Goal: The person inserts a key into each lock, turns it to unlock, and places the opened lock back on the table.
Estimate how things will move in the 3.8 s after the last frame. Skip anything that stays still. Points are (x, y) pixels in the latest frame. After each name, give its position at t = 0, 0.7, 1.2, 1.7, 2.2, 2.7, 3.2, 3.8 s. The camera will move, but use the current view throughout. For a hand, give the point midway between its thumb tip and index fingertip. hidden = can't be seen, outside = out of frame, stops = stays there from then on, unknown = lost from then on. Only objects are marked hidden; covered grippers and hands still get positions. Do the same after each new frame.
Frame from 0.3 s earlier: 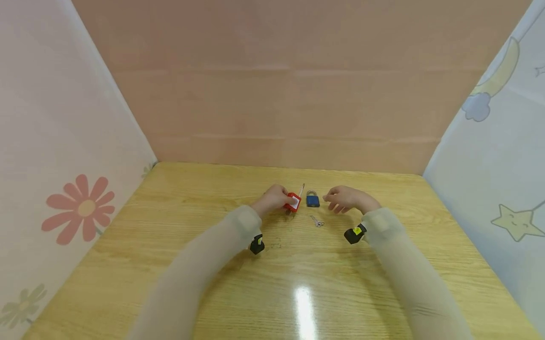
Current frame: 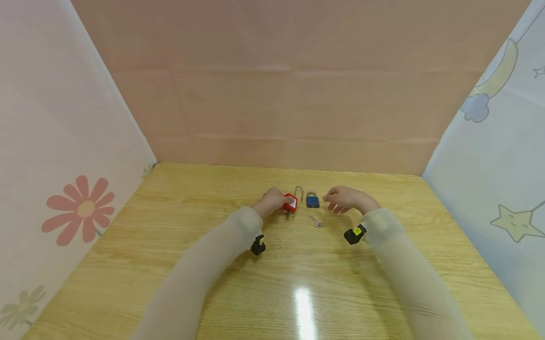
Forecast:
left hand: (296, 203) (291, 203) (288, 203) (284, 191) (282, 200) stops
right hand: (329, 200) (329, 197) (330, 197) (331, 199) (328, 203) (320, 222) (323, 226) (321, 218)

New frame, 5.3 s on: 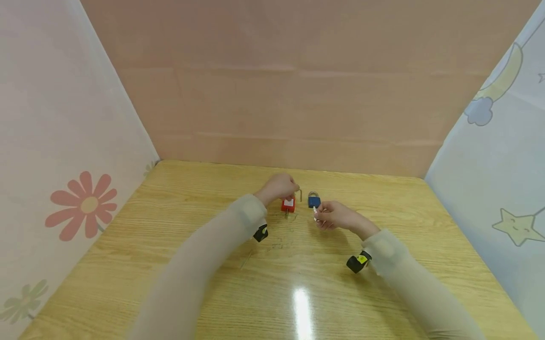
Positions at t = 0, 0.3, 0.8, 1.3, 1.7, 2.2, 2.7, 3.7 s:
larger blue padlock: (314, 201) (314, 201) (318, 202) (319, 202) (318, 201) (313, 201) (311, 194) (297, 194)
left hand: (302, 191) (312, 198) (319, 202) (324, 207) (321, 205) (314, 205) (316, 196) (305, 192)

